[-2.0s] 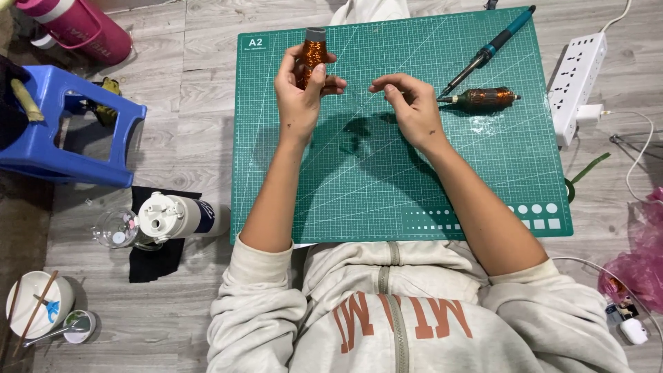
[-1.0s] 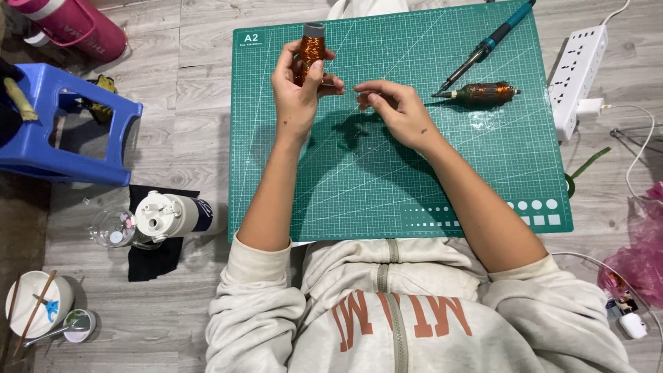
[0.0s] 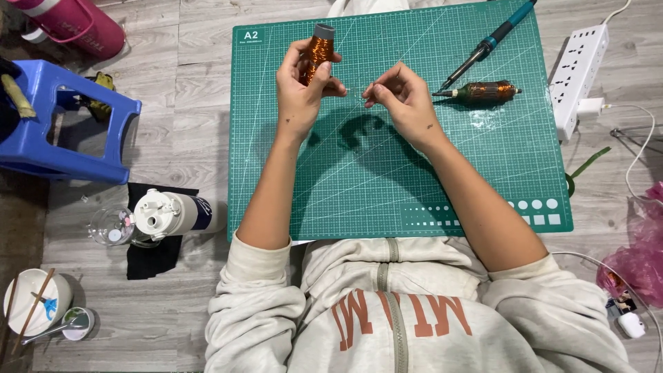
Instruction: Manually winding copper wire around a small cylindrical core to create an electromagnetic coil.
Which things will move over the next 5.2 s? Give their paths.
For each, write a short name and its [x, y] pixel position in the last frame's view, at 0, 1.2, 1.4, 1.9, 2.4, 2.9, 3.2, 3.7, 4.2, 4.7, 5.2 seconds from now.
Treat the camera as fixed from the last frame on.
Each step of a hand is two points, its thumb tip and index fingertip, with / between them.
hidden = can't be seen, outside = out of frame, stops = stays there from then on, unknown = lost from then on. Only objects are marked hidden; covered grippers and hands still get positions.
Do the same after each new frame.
copper wire spool with grey core: [319, 54] [307, 48] [321, 56] [306, 66] [308, 82] [310, 85] [306, 88] [299, 92] stops
thin copper wire strand: [356, 91] [351, 96] [357, 104] [360, 101] [361, 103] [364, 99] [364, 98] [381, 104] [386, 100] [386, 95] [380, 88]
left hand: [331, 62]/[325, 39] [315, 55]/[314, 41] [328, 61]/[327, 46] [311, 62]/[308, 56] [316, 84]/[304, 77] [318, 94]/[305, 82] [330, 91]/[330, 64] [366, 104]/[373, 101] [365, 104]/[370, 101] [364, 105]/[369, 101] [366, 106]/[374, 95]
right hand: [375, 89]/[377, 87] [364, 102]/[361, 79] [362, 112]/[356, 89] [374, 97]/[370, 105] [372, 105]/[368, 109] [380, 103]/[375, 99] [380, 103]/[375, 99] [390, 111]/[384, 96] [413, 84]/[402, 77] [406, 78]/[404, 48] [387, 81]/[384, 67]

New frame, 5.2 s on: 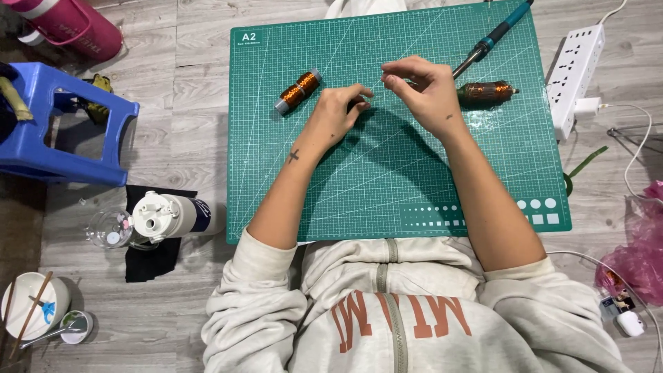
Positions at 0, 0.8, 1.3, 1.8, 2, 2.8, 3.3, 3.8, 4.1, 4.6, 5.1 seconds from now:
thin copper wire strand: [378, 88] [373, 93] [366, 90] [367, 87] [370, 86] [372, 89] [368, 89] [367, 79] [374, 71] hidden hidden
left hand: [364, 106]/[372, 96] [364, 99]/[369, 94] [359, 85]/[360, 85] [351, 85]/[355, 77] [348, 93]/[363, 86] [365, 92]/[367, 85] [363, 92]/[366, 91] [336, 73]/[342, 72] [335, 74]/[340, 74] [342, 84]/[346, 84] [364, 88]/[356, 62]
right hand: [385, 81]/[382, 67] [379, 99]/[376, 86] [375, 97]/[372, 91] [386, 87]/[379, 83] [385, 86]/[378, 83] [381, 93]/[374, 93] [383, 98]/[374, 91] [396, 81]/[403, 74] [407, 63]/[410, 60] [482, 26]/[475, 24] [423, 47]/[419, 49]

